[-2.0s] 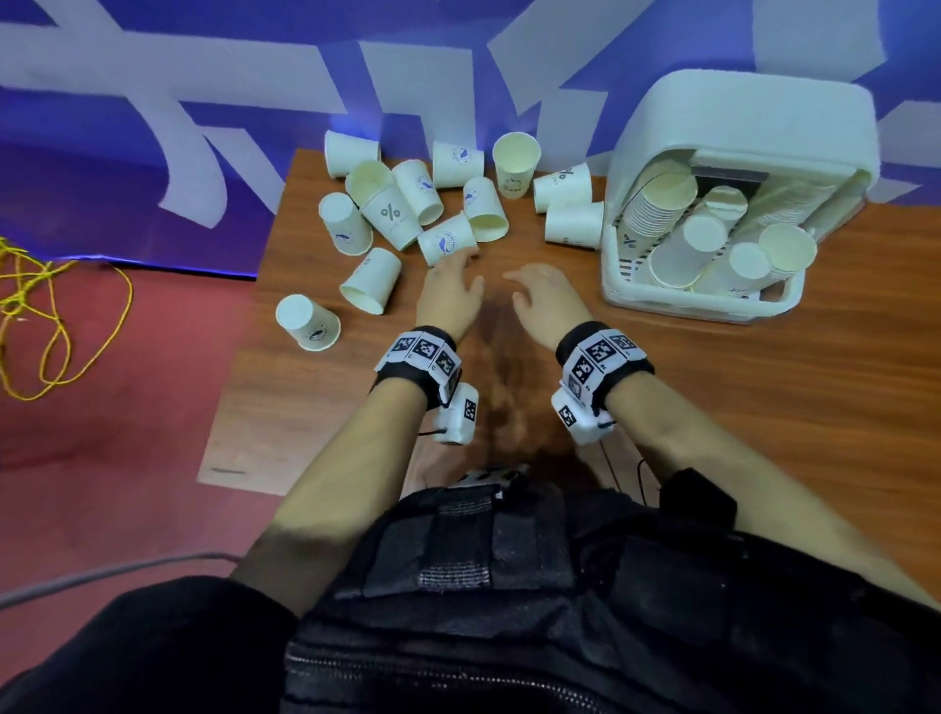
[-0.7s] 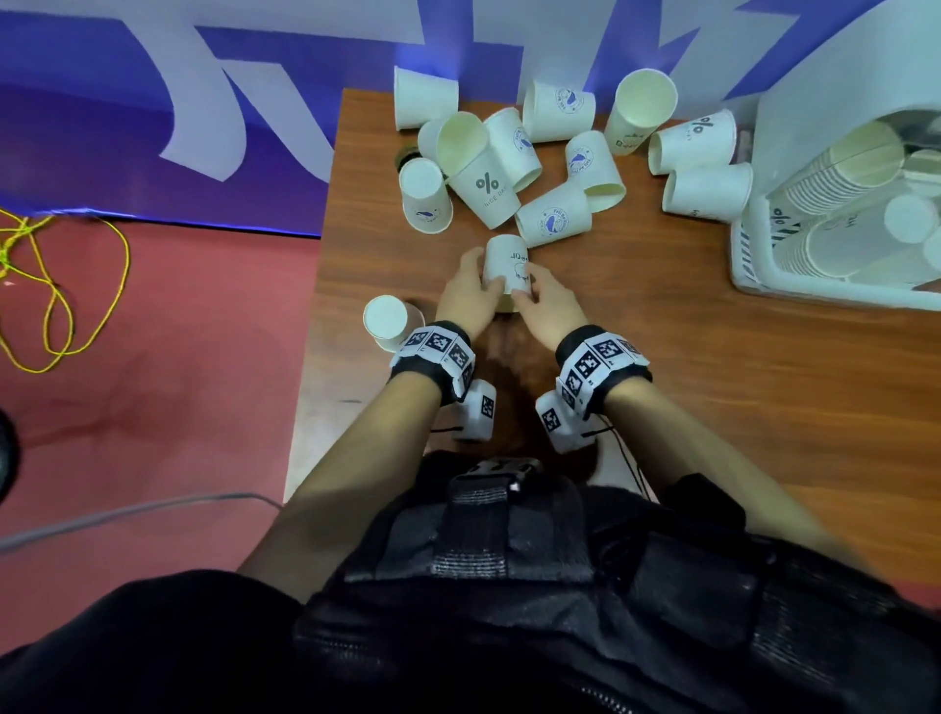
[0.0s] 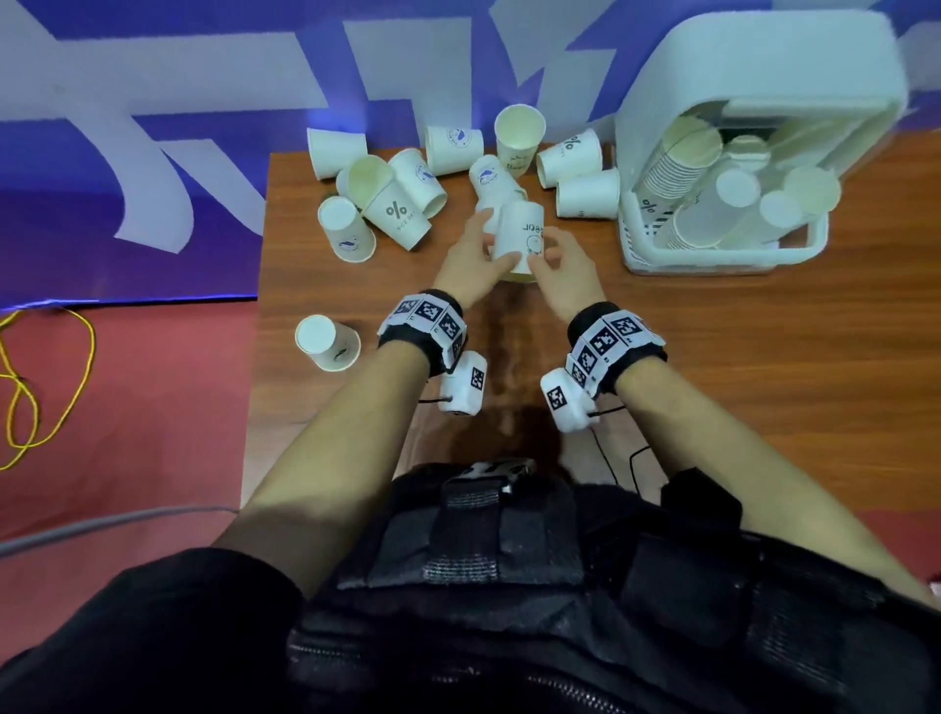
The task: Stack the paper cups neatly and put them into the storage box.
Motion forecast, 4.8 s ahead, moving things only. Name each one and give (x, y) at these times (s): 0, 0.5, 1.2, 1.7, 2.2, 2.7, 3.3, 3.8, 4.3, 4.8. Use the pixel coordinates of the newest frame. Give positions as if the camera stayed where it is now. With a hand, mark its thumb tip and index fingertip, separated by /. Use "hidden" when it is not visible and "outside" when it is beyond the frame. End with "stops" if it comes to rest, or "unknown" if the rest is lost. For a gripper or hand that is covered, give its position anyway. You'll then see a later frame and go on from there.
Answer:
white paper cup with HELLO smiley: (519, 236) (700, 214) (851, 183) (816, 189) (800, 179) (771, 202) (760, 215) (719, 194) stops
left hand: (519, 256)/(494, 214) (696, 249)/(675, 173) (836, 223)/(866, 122) (799, 222)/(833, 137) (790, 212)/(804, 144) (778, 216)/(776, 167) (749, 224)/(752, 198) (712, 229)/(730, 194) (497, 291)/(499, 250) (333, 353)/(320, 313)
right hand: (539, 255)/(546, 232) (718, 247)/(738, 201) (858, 220)/(905, 144) (817, 224)/(847, 163) (807, 210)/(836, 155) (789, 225)/(803, 177) (787, 239)/(783, 195) (777, 241)/(763, 199) (585, 284)/(555, 257) (404, 327)/(375, 301)

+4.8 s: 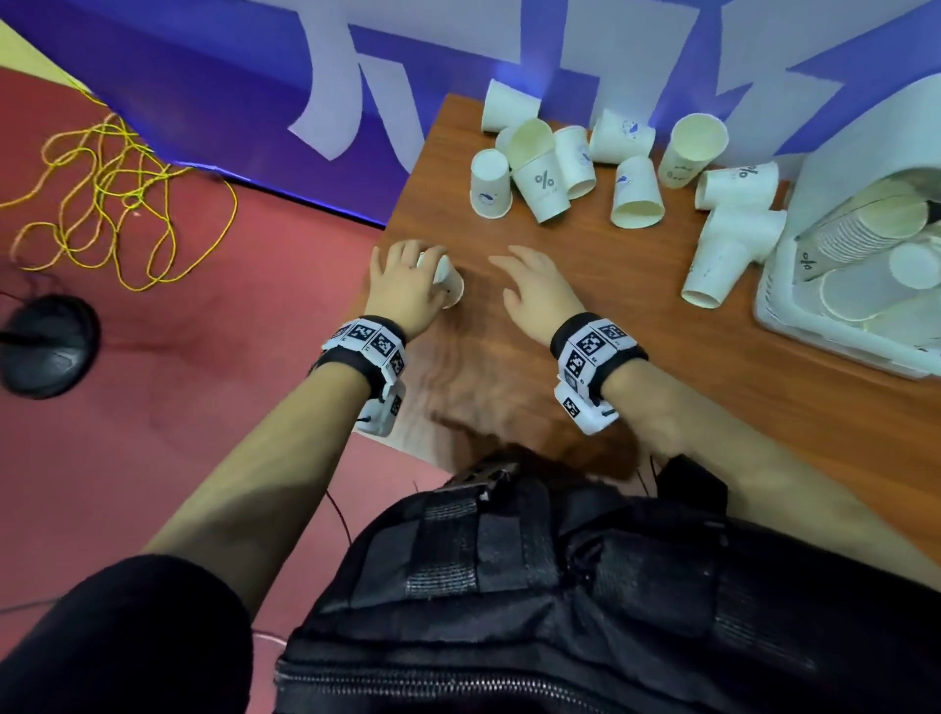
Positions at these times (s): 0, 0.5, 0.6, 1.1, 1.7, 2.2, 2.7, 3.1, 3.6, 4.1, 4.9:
white paper cup with blue logo: (445, 280) (439, 279) (440, 279) (501, 226) (685, 275) (873, 329) outside outside outside outside outside
left hand: (438, 290)/(440, 250) (426, 292)/(426, 248) (431, 290)/(428, 250) (503, 236)/(489, 203) (686, 284)/(710, 233) (881, 355)/(877, 299) outside outside outside outside (844, 290)/(859, 264)
right hand: (509, 289)/(492, 256) (457, 286)/(453, 253) (459, 287)/(454, 255) (487, 249)/(512, 209) (670, 309)/(705, 262) (881, 365)/outside outside outside outside outside (940, 350)/(932, 310)

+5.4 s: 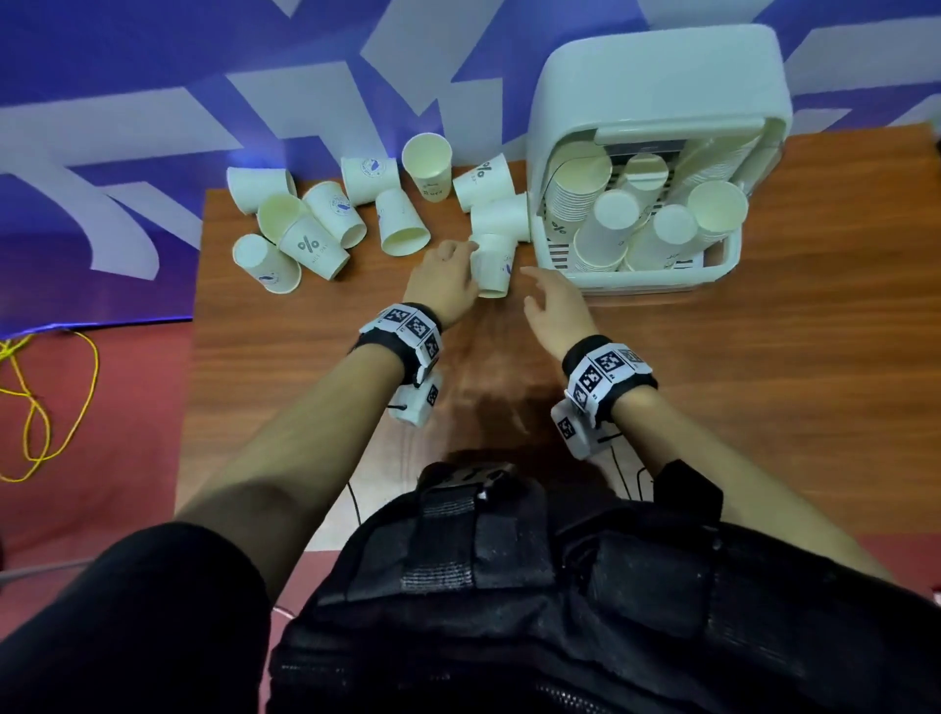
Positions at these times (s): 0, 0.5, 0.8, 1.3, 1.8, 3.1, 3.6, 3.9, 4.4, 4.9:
white paper cup with blue logo: (493, 265) (500, 260) (484, 264) (468, 262) (540, 237) (744, 188) (741, 175) (721, 202) stops
left hand: (470, 279)/(471, 243) (474, 263)/(475, 226) (468, 262)/(465, 230) (454, 252)/(450, 228) (522, 233)/(531, 201) (725, 208)/(720, 203) (718, 194)/(715, 188) (692, 221)/(696, 209) (681, 250)/(695, 214) (643, 269)/(659, 239)
right hand: (528, 297)/(521, 268) (508, 269)/(512, 249) (503, 273)/(506, 253) (484, 264)/(487, 237) (564, 246)/(571, 194) (769, 220)/(758, 212) (764, 207)/(755, 198) (741, 228)/(732, 221) (736, 247)/(730, 216) (692, 266)/(673, 253)

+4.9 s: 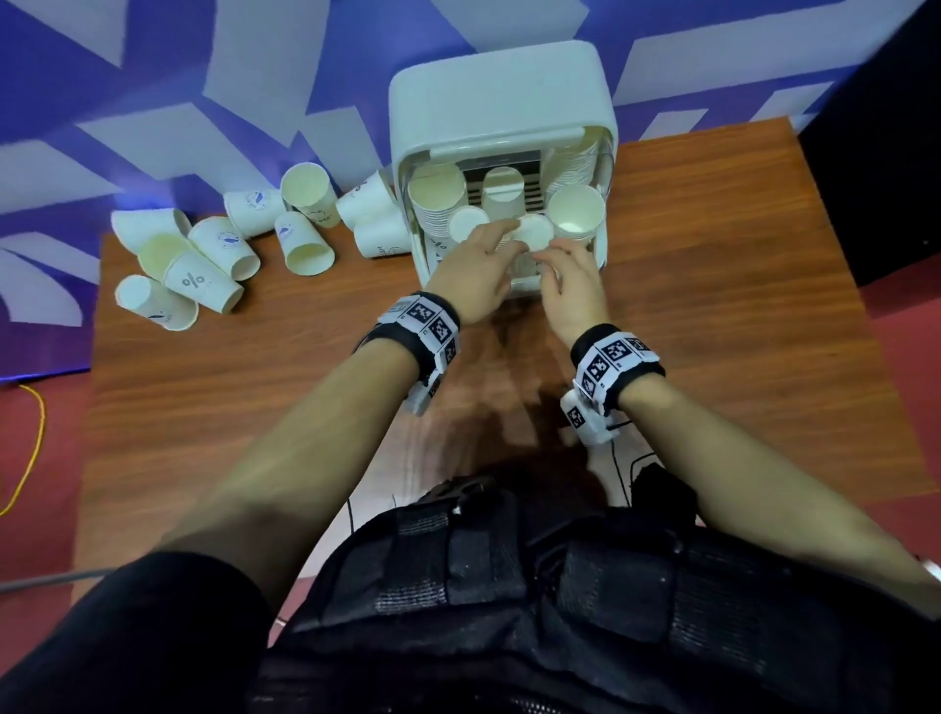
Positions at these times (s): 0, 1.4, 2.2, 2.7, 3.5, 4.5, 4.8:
white paper cup with HELLO smiley: (382, 234) (383, 229) (361, 242) (402, 243) (452, 211) (469, 233) (469, 238)
left hand: (500, 278)/(515, 247) (359, 261)/(364, 223) (337, 238)/(340, 237) (381, 255)/(379, 234) (446, 223)/(417, 176) (458, 231)/(450, 200) (457, 235)/(451, 205)
right hand: (545, 270)/(531, 259) (383, 268)/(400, 233) (375, 250)/(390, 224) (429, 261)/(428, 216) (510, 237)/(490, 213) (495, 244)/(475, 198) (488, 261)/(476, 216)

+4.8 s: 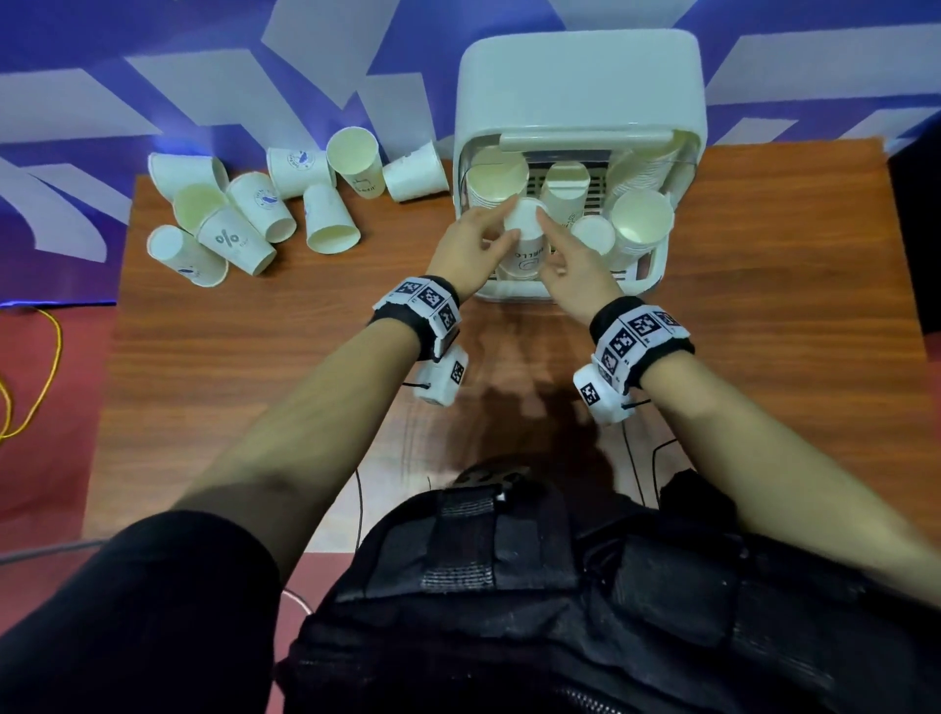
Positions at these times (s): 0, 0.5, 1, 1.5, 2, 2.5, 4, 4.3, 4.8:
white paper cup with percent sign: (415, 174) (415, 174) (415, 174) (415, 174) (412, 170) (414, 174) (386, 205) (423, 217) (551, 191)
left hand: (515, 232)/(512, 197) (510, 240)/(508, 198) (379, 285)/(383, 260) (341, 253)/(349, 230) (377, 211)/(373, 188) (388, 214)/(381, 190) (335, 231)/(330, 202) (379, 237)/(394, 223) (472, 238)/(493, 199)
right hand: (544, 263)/(537, 213) (544, 270)/(539, 214) (458, 306)/(456, 261) (392, 284)/(402, 242) (403, 205)/(414, 166) (408, 201)/(429, 162) (395, 236)/(383, 196) (438, 250)/(434, 224) (566, 239)/(558, 232)

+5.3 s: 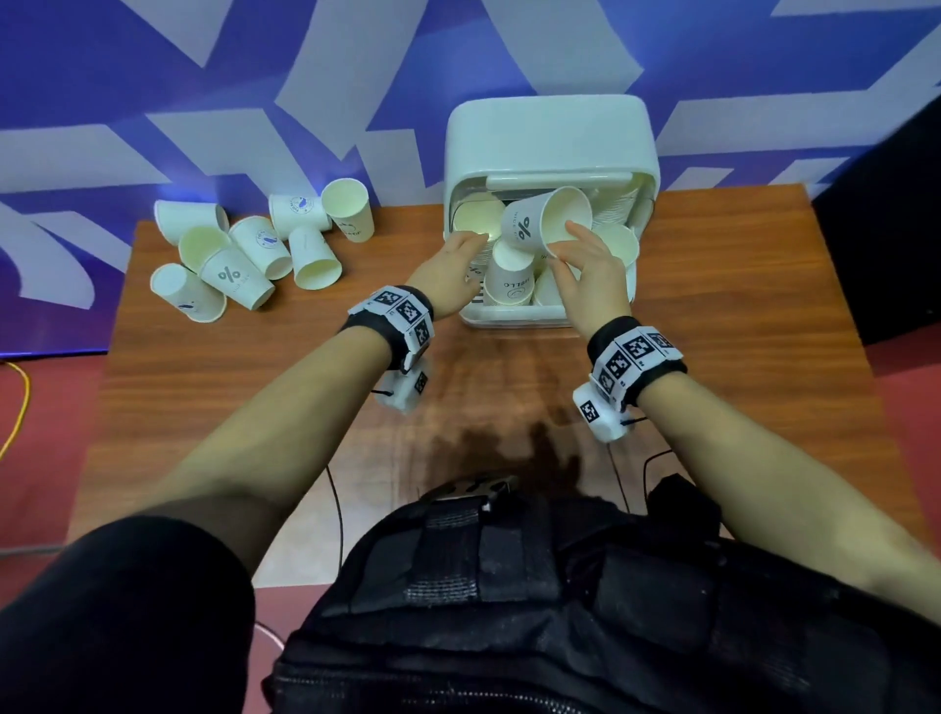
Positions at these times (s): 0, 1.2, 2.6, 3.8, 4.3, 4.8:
white paper cup with percent sign: (545, 221) (491, 225) (478, 223) (474, 204) stops
white paper cup with blue logo: (313, 256) (313, 256) (313, 256) (313, 256) (315, 248) (329, 307)
left hand: (475, 281)/(483, 237) (453, 268)/(463, 215) (451, 282)/(455, 218) (309, 288)/(301, 249) (322, 268)/(305, 245) (316, 284)/(307, 252)
right hand: (556, 261)/(546, 256) (506, 259)/(492, 260) (500, 272)/(477, 245) (353, 293)/(347, 259) (323, 271)/(327, 240) (334, 300)/(326, 274)

